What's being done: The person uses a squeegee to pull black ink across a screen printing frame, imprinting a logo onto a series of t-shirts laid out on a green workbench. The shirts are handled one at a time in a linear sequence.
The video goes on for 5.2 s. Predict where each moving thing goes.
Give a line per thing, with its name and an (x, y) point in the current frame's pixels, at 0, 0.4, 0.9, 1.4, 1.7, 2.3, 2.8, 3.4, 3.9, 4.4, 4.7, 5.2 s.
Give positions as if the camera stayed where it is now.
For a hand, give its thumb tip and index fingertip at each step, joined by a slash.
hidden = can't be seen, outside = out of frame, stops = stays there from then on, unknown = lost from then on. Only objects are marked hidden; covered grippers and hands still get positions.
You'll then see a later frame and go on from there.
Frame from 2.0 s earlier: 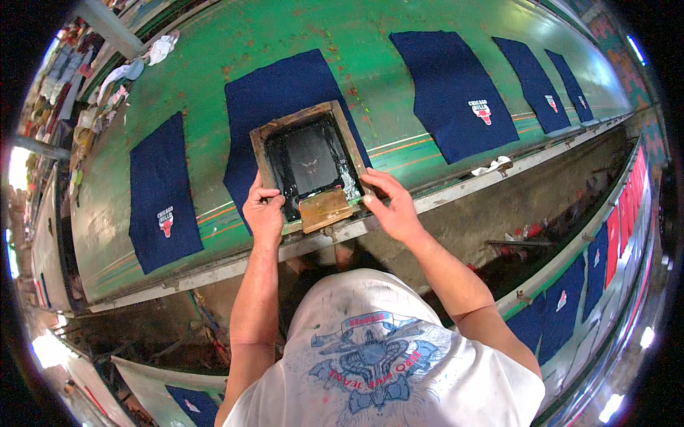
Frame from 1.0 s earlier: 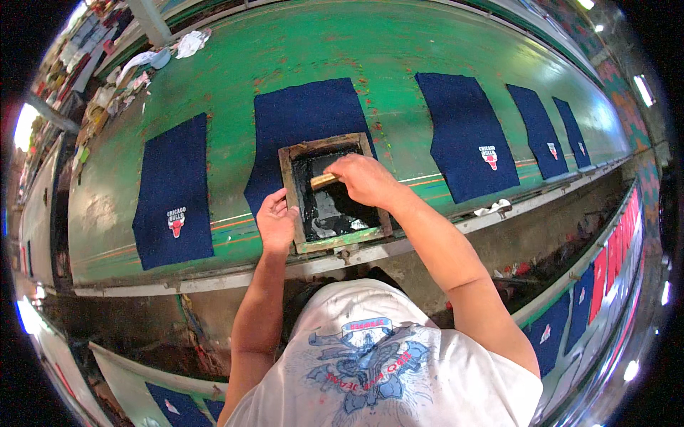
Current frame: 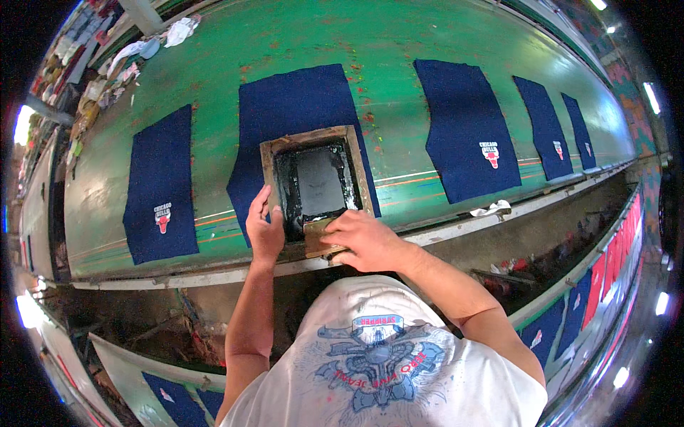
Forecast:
wooden screen printing frame: (317, 188) (318, 188) (359, 158) (481, 154) (486, 159) (485, 158) (483, 157) (480, 159) (472, 160) (472, 162) (475, 161) (488, 161)
small wooden squeegee: (326, 237) (331, 235) (371, 219) (491, 196) (496, 197) (495, 194) (503, 193) (501, 195) (492, 178) (485, 164) (497, 193) (499, 197)
left hand: (277, 210)/(266, 187) (281, 216)/(280, 196) (308, 197)/(309, 182) (451, 176)/(454, 167) (456, 179)/(459, 170) (455, 178)/(458, 170) (459, 176)/(462, 171) (457, 178)/(460, 173) (450, 183)/(454, 179) (452, 184)/(456, 181) (453, 184)/(457, 180) (461, 183)/(466, 181)
right hand: (339, 256)/(325, 236) (366, 230)/(365, 203) (412, 221)/(411, 196) (512, 193)/(509, 179) (516, 194)/(512, 180) (513, 194)/(510, 179) (526, 194)/(528, 178) (514, 206)/(509, 194) (505, 178)/(497, 173) (497, 172)/(488, 161) (506, 201)/(499, 192) (514, 188)/(513, 168)

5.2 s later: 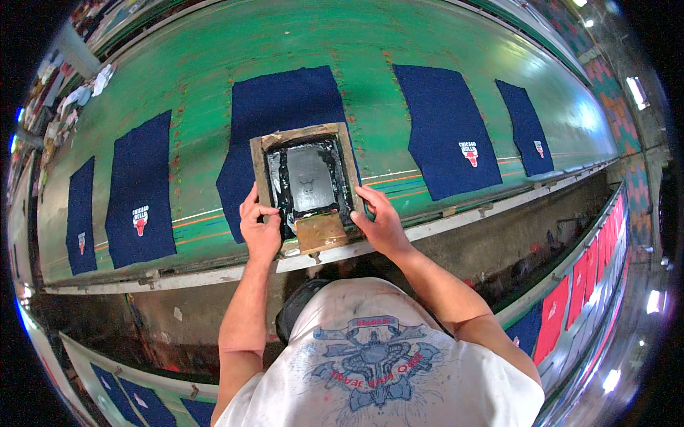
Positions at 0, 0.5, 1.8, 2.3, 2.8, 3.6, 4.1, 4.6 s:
wooden screen printing frame: (308, 186) (333, 158) (465, 158) (464, 158) (461, 158) (453, 161) stops
small wooden squeegee: (322, 232) (343, 216) (475, 194) (476, 193) (476, 191) (450, 135) (458, 161) (471, 188)
left hand: (275, 216)/(275, 213) (285, 195)/(285, 193) (438, 180)/(441, 178) (437, 178)/(439, 177) (440, 177)/(443, 175) (431, 170)/(419, 154) stops
right hand: (349, 218)/(353, 190) (380, 216)/(383, 180) (499, 186)/(493, 171) (500, 183)/(495, 169) (493, 206)/(491, 192) (471, 139)/(462, 129) (476, 152)/(470, 155) (487, 194)/(481, 186)

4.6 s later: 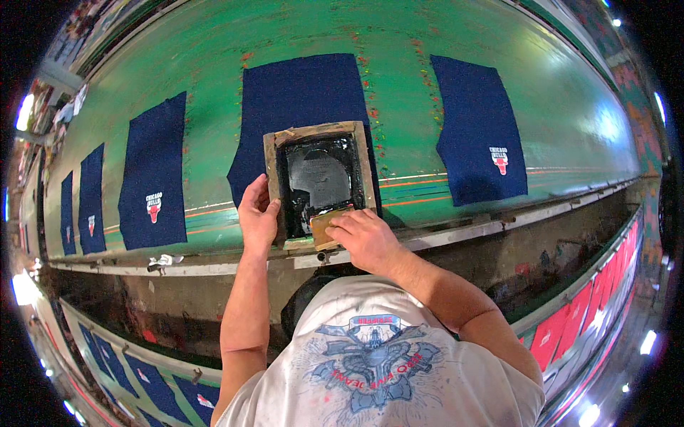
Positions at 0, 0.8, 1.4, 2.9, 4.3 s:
wooden screen printing frame: (320, 184) (296, 178) (217, 302) (403, 202) (510, 194)
small wooden squeegee: (335, 227) (313, 236) (255, 337) (413, 280) (511, 248)
left hand: (277, 201)/(265, 177) (251, 221)/(245, 203) (195, 346)/(196, 338) (313, 261)/(311, 255) (459, 223)/(464, 220)
right hand: (347, 242)/(333, 230) (356, 253)/(347, 217) (306, 330)/(268, 314) (462, 292)/(464, 252) (548, 246)/(543, 224)

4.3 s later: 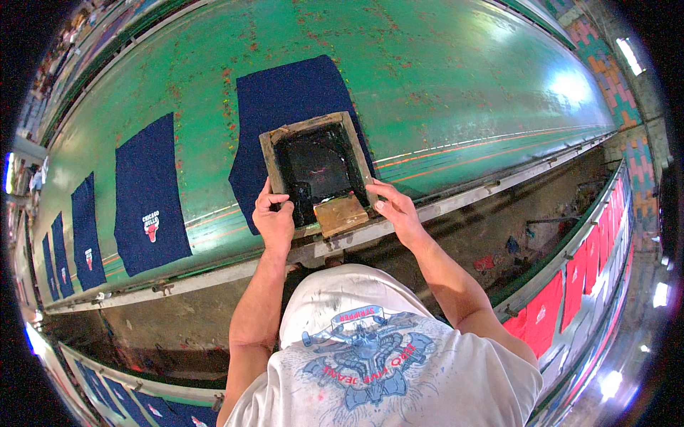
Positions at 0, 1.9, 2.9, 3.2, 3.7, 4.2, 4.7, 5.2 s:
small wooden squeegee: (341, 215) (346, 203) stops
right hand: (375, 205)/(368, 188) (380, 197)/(373, 182) (380, 194)/(374, 178) (379, 194)/(373, 178) (379, 195)/(373, 178) (381, 192)/(375, 177) (380, 194)/(375, 177) (366, 216)/(360, 197)

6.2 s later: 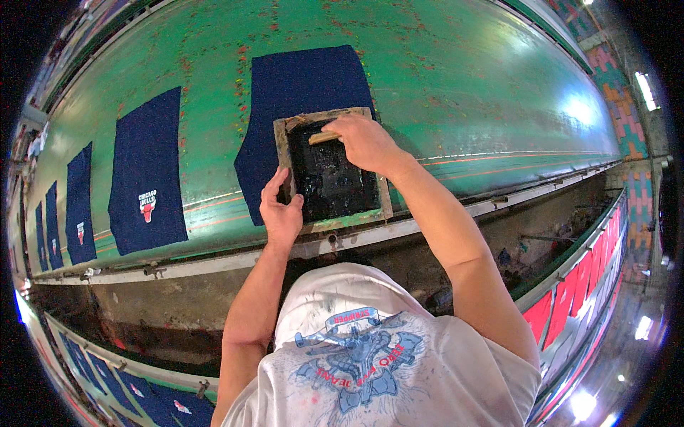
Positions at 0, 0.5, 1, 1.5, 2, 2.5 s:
wooden screen printing frame: (332, 170) (329, 167) (331, 171) (329, 167) (261, 154) (122, 269)
small wooden squeegee: (329, 136) (342, 204) (331, 146) (340, 216) (287, 219) (151, 293)
left hand: (297, 196)/(288, 176) (292, 189)/(287, 171) (292, 190)/(286, 172) (293, 197)/(285, 173) (229, 210)/(200, 189) (129, 315)/(112, 313)
right hand: (343, 139)/(328, 130) (362, 212)/(341, 204) (349, 151)/(330, 142) (353, 232)/(337, 218) (407, 179)/(405, 164) (367, 152)/(359, 138)

